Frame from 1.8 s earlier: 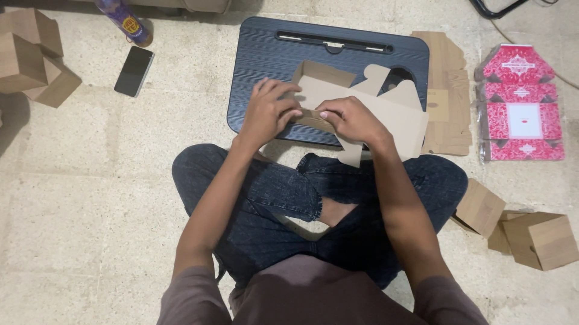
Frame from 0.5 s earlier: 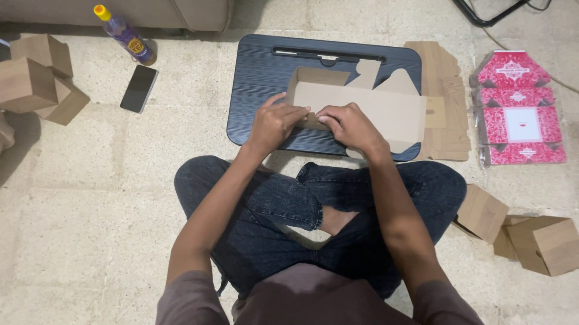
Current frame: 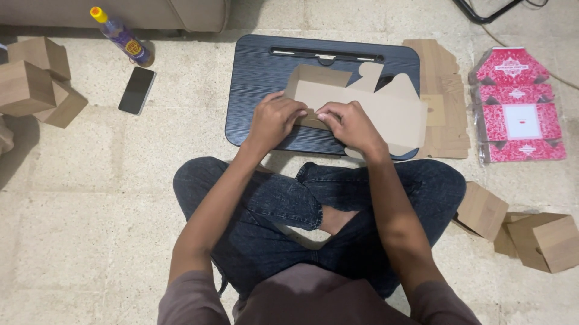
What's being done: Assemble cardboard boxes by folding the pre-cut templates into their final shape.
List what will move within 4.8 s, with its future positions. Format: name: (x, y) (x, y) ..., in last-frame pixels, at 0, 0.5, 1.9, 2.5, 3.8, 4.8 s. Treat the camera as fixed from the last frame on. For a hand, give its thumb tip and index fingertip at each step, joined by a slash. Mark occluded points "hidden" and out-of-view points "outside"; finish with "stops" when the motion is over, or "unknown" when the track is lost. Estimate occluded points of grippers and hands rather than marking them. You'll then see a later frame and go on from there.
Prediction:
wood-patterned cardboard box: (337, 97) (340, 98) (340, 100) (334, 97) (326, 108) (325, 121)
left hand: (305, 112)/(308, 111) (311, 118)/(312, 118) (307, 118)/(307, 116) (305, 118)/(306, 117) (328, 87)/(322, 87) (327, 102)/(328, 102)
right hand: (318, 115)/(313, 117) (318, 114)/(314, 118) (321, 117)/(317, 119) (321, 119)/(316, 121) (331, 93)/(338, 106) (336, 100)/(331, 113)

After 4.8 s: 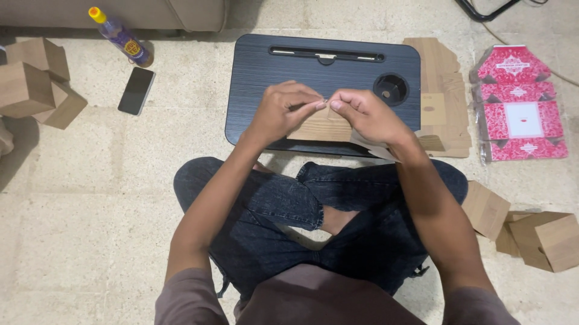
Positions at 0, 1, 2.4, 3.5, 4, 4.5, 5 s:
wood-patterned cardboard box: (324, 123) (316, 108) (324, 126) (327, 138) (330, 141) stops
left hand: (326, 104)/(327, 104) (292, 95)/(296, 93) (309, 103)/(316, 108) (309, 120)/(321, 119) (312, 125)/(321, 125) (312, 129)/(325, 118) (313, 127)/(327, 121)
right hand: (335, 102)/(330, 115) (365, 126)/(360, 117) (329, 106)/(330, 102) (336, 120)/(335, 121) (345, 116)/(345, 116) (337, 121)/(336, 120) (338, 129)/(337, 129)

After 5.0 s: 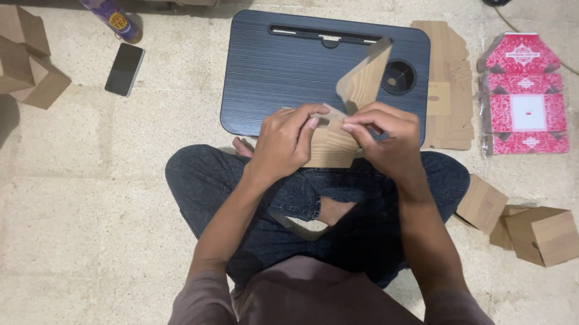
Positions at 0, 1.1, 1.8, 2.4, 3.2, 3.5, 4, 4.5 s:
wood-patterned cardboard box: (331, 135) (328, 130) (357, 87) (338, 110) (333, 134) (331, 129) (327, 132) (330, 136)
left hand: (315, 117)/(331, 110) (308, 110)/(319, 102) (313, 134)/(290, 62) (300, 112)/(281, 75) (319, 164)/(323, 102) (295, 129)/(289, 103) (314, 122)/(311, 109) (321, 121)/(319, 114)
right hand: (342, 119)/(342, 120) (317, 171)/(351, 117) (382, 119)/(380, 86) (362, 178)/(409, 76) (342, 132)/(341, 132) (350, 121)/(350, 122) (337, 124)/(336, 129) (344, 122)/(341, 136)

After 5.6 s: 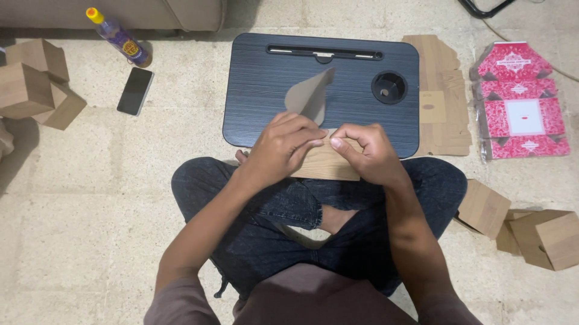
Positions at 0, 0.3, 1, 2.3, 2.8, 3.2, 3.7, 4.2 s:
wood-patterned cardboard box: (324, 153) (327, 158) (333, 136) (331, 105) (334, 110) (336, 106) (340, 103) (340, 102)
left hand: (323, 140)/(326, 139) (323, 155)/(331, 142) (331, 147)/(340, 127) (303, 87)/(301, 82) (309, 101)/(306, 94) (308, 104)/(305, 96) (311, 102)/(308, 94) (312, 108)/(310, 98)
right hand: (329, 135)/(331, 149) (328, 140)/(330, 150) (334, 127)/(332, 131) (368, 86)/(367, 86) (371, 97)/(366, 103) (372, 102)/(362, 87) (376, 109)/(362, 92) (370, 108)/(360, 94)

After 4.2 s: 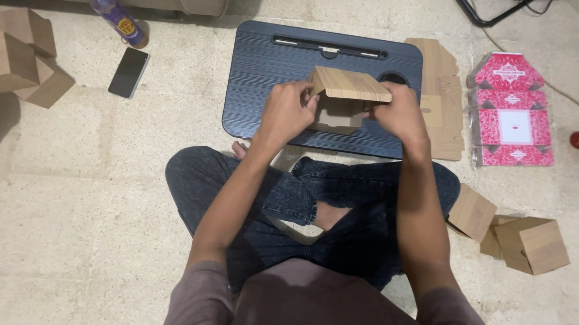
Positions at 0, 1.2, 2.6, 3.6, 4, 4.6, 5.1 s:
wood-patterned cardboard box: (345, 98) (332, 93) (330, 124) (341, 150) (345, 168) (340, 166) (333, 133)
left hand: (316, 102)/(314, 92) (305, 80)/(305, 67) (304, 103)/(303, 82) (346, 209)/(316, 116) (332, 233)/(314, 126) (338, 224)/(313, 118) (304, 148)/(276, 89)
right hand: (374, 106)/(365, 92) (351, 111)/(353, 99) (361, 130)/(353, 98) (351, 147)/(348, 153) (366, 157)/(351, 159) (342, 164)/(341, 160) (388, 156)/(402, 88)

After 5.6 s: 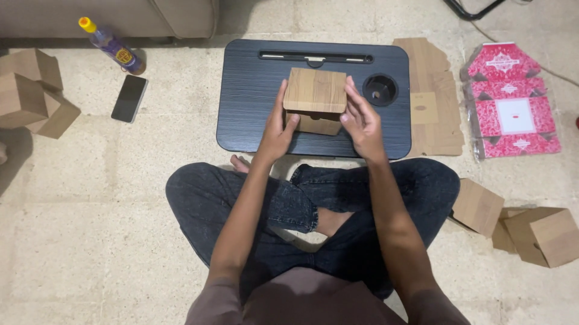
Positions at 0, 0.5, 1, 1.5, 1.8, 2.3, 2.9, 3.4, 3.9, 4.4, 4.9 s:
wood-patterned cardboard box: (316, 99) (320, 99) (319, 100) (322, 100) (323, 100) (321, 101) (321, 99) (320, 100) (423, 147) outside (578, 239)
left hand: (298, 113)/(285, 80) (301, 123)/(308, 108) (298, 127)/(310, 120) (302, 126)/(306, 121) (310, 131)/(307, 122) (324, 125)/(320, 91) (305, 90)/(292, 67) (310, 110)/(289, 85) (380, 177)/(373, 124) (347, 214)/(361, 192) (369, 213)/(384, 196)
right hand: (340, 116)/(346, 86) (336, 119)/(336, 108) (336, 127)/(332, 119) (328, 125)/(326, 120) (328, 128)/(327, 121) (315, 135)/(323, 98) (336, 92)/(352, 64) (329, 148)/(369, 73) (443, 162)/(466, 144) outside outside

